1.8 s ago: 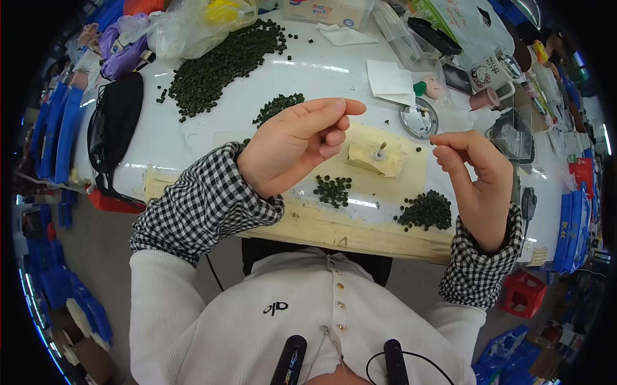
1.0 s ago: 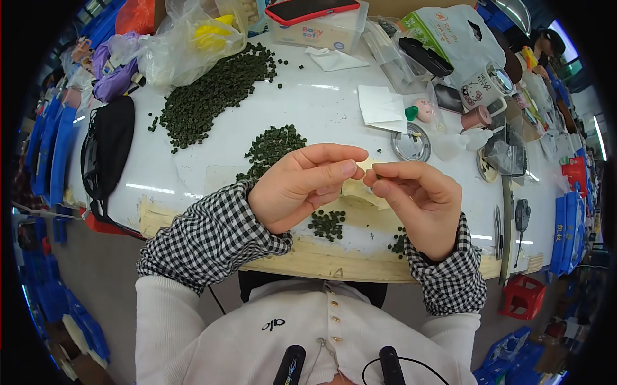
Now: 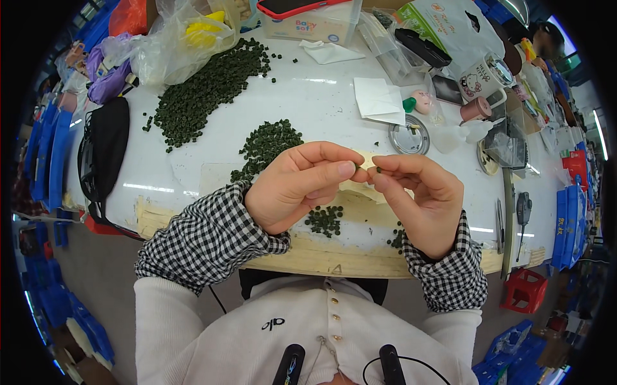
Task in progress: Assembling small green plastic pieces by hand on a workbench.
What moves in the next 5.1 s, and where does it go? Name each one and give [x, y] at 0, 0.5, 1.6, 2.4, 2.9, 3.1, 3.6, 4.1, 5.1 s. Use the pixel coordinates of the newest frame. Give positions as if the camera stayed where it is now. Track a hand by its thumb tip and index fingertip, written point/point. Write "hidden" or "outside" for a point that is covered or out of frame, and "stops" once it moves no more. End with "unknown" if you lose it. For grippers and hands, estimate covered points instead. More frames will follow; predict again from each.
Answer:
small green plastic piece: [357, 167] [363, 180] [352, 158] [350, 158] [350, 156] [351, 156] stops
small green plastic cap: [379, 169] [368, 182] [356, 159] [353, 158] [353, 156] [353, 156] stops
left hand: [341, 168]/[359, 160] [349, 176]/[364, 177] [342, 166]/[352, 154] [332, 169]/[344, 151] [338, 167]/[347, 150] [338, 166]/[345, 150] [337, 168]/[346, 151] [337, 171]/[348, 156] [337, 172]/[345, 157]
right hand: [382, 182]/[377, 162] [371, 192]/[373, 168] [367, 184]/[357, 155] [365, 189]/[354, 156] [368, 187]/[355, 155] stops

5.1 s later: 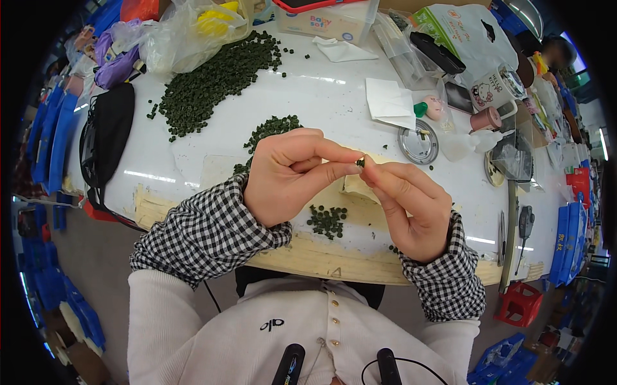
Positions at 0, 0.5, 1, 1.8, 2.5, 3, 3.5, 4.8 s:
thin needle applicator: hidden hidden [379, 180] [408, 182] [387, 190] [388, 176] [380, 182] [378, 174]
small green plastic piece: [360, 163] [358, 163] [357, 160] [363, 177] [367, 187] [365, 185] [365, 184] [328, 214]
small green plastic cap: [362, 163] [361, 163] [360, 161] [366, 177] [369, 187] [368, 186] [368, 184] [329, 215]
left hand: [344, 174]/[353, 158] [344, 174]/[350, 157] [343, 173]/[349, 156] [348, 190]/[355, 172] [351, 197]/[359, 182] [350, 197]/[357, 180] [350, 196]/[358, 179] [317, 219]/[320, 207]
right hand: [377, 189]/[367, 159] [380, 187]/[367, 159] [405, 166]/[403, 153] [423, 179]/[427, 170] [396, 190]/[400, 179] [403, 169]/[408, 167] [393, 177]/[400, 173] [410, 219]/[414, 218]

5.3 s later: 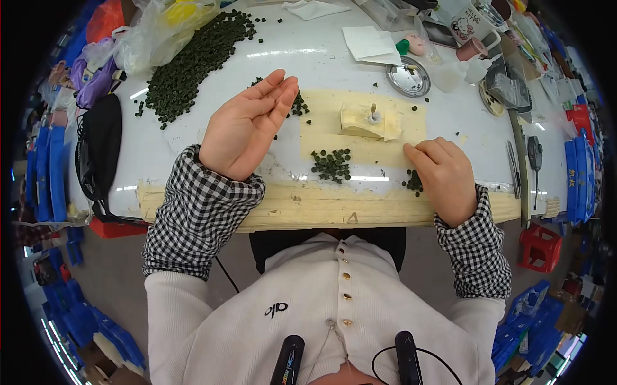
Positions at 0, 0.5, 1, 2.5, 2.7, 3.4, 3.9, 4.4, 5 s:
small green plastic piece: hidden hidden hidden [348, 122] [345, 119] [342, 119] [349, 124] [345, 122] [337, 110]
small green plastic cap: hidden hidden hidden [353, 118] [351, 116] [347, 118] [351, 124] [349, 123] [341, 109]
left hand: [267, 91]/[280, 77] [257, 99]/[278, 98] [257, 104]/[281, 100] [338, 135]/[339, 119] [336, 134]/[335, 117] [335, 133]/[336, 114] [336, 136]/[339, 127] [335, 134]/[340, 122] [324, 125]/[326, 108]
right hand: [420, 164]/[417, 152] [418, 156]/[419, 150] [427, 141]/[429, 133] [361, 125]/[357, 117] [363, 126]/[354, 116] [365, 129]/[354, 112] [364, 128]/[358, 115] [361, 128]/[359, 115] [357, 133]/[343, 109]

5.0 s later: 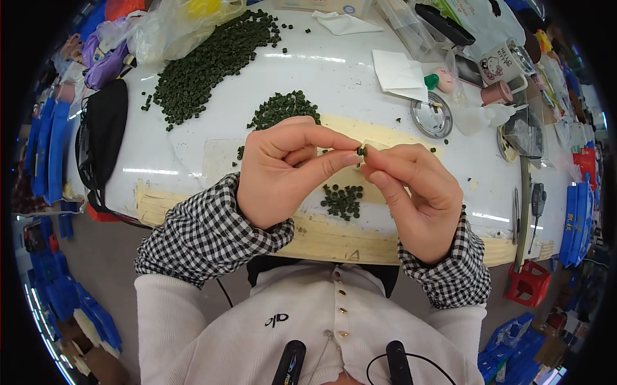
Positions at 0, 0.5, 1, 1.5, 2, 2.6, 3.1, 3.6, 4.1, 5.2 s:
thin needle applicator: hidden hidden hidden hidden hidden hidden [391, 156] [395, 178] [391, 178] [399, 153]
small green plastic piece: [361, 151] [359, 155] [360, 152] [358, 158] [361, 159] [360, 157] [362, 161] [369, 177] [369, 178] [361, 159]
small green plastic cap: [364, 151] [362, 155] [364, 152] [361, 158] [364, 159] [363, 158] [365, 161] [371, 177] [372, 179] [363, 159]
left hand: [344, 164]/[349, 147] [342, 164]/[350, 149] [344, 163]/[347, 149] [343, 167]/[349, 152] [342, 169]/[348, 154] [343, 169]/[346, 152] [347, 172]/[350, 156] [352, 185]/[357, 172] [354, 188]/[357, 173] [343, 170]/[351, 154]
right hand: [377, 179]/[368, 153] [374, 184]/[363, 157] [378, 180]/[367, 152] [373, 186]/[361, 158] [378, 183]/[366, 158] [404, 168]/[401, 144] [401, 159]/[406, 150] [415, 169]/[412, 160] [405, 169]/[403, 162] [381, 190]/[369, 161]

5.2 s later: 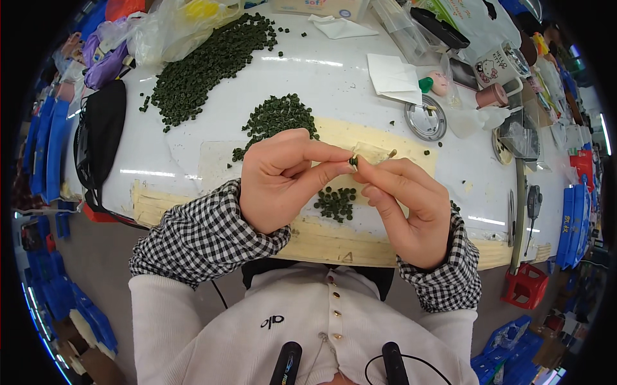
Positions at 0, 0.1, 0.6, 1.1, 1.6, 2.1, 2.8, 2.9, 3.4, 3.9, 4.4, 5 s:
small green plastic piece: [353, 161] [353, 163] [352, 164] [345, 199] hidden hidden hidden hidden hidden hidden hidden hidden
small green plastic cap: [356, 161] [356, 163] [354, 164] [347, 199] hidden hidden hidden hidden hidden hidden hidden hidden
small green plastic piece: hidden hidden hidden hidden hidden hidden hidden hidden [350, 161] [350, 156] [357, 173] [357, 169]
left hand: [336, 172]/[343, 156] [336, 171]/[345, 155] [335, 172]/[346, 156] [337, 203]/[340, 192] [329, 199]/[330, 192] [333, 163]/[339, 168] [321, 137]/[338, 153] [323, 136]/[345, 148] [334, 153]/[353, 155] [335, 157]/[358, 145] [343, 174]/[351, 162] [342, 172]/[347, 163]
right hand: [373, 192]/[361, 162] [372, 193]/[360, 164] [370, 195]/[357, 166] [458, 204]/[462, 189] [442, 201]/[444, 186] [434, 183]/[437, 180] [429, 184]/[428, 178] [428, 183]/[427, 177] [429, 182]/[434, 178] [397, 179]/[392, 165] [378, 183]/[368, 164] [371, 186]/[364, 164]

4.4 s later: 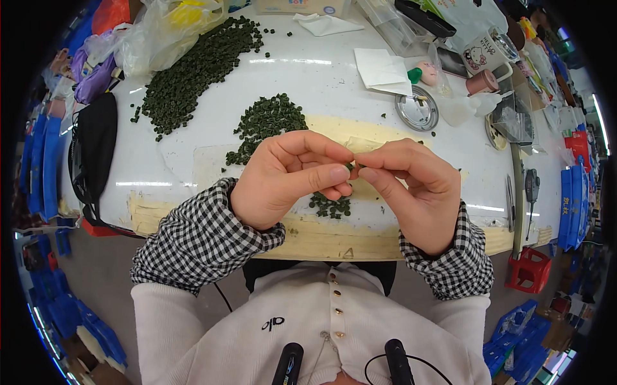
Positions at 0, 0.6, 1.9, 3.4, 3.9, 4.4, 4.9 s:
thin needle applicator: hidden hidden hidden hidden [379, 149] [379, 171] [376, 172]
small green plastic piece: [350, 167] [350, 164] [340, 147] [340, 147] [343, 152] [354, 175] [355, 177]
small green plastic cap: [362, 167] [356, 163] [343, 147] [343, 147] [346, 152] [357, 175] [358, 177]
left hand: [336, 170]/[343, 157] [335, 168]/[340, 158] [326, 158]/[333, 141] [327, 157]/[334, 144] [331, 164]/[338, 149] [340, 186]/[348, 169] [340, 186]/[349, 171]
right hand: [372, 176]/[361, 158] [366, 180]/[357, 158] [359, 181]/[344, 148] [384, 165]/[372, 138] [390, 150]/[395, 145] [399, 164]/[394, 157] [393, 167]/[391, 159]

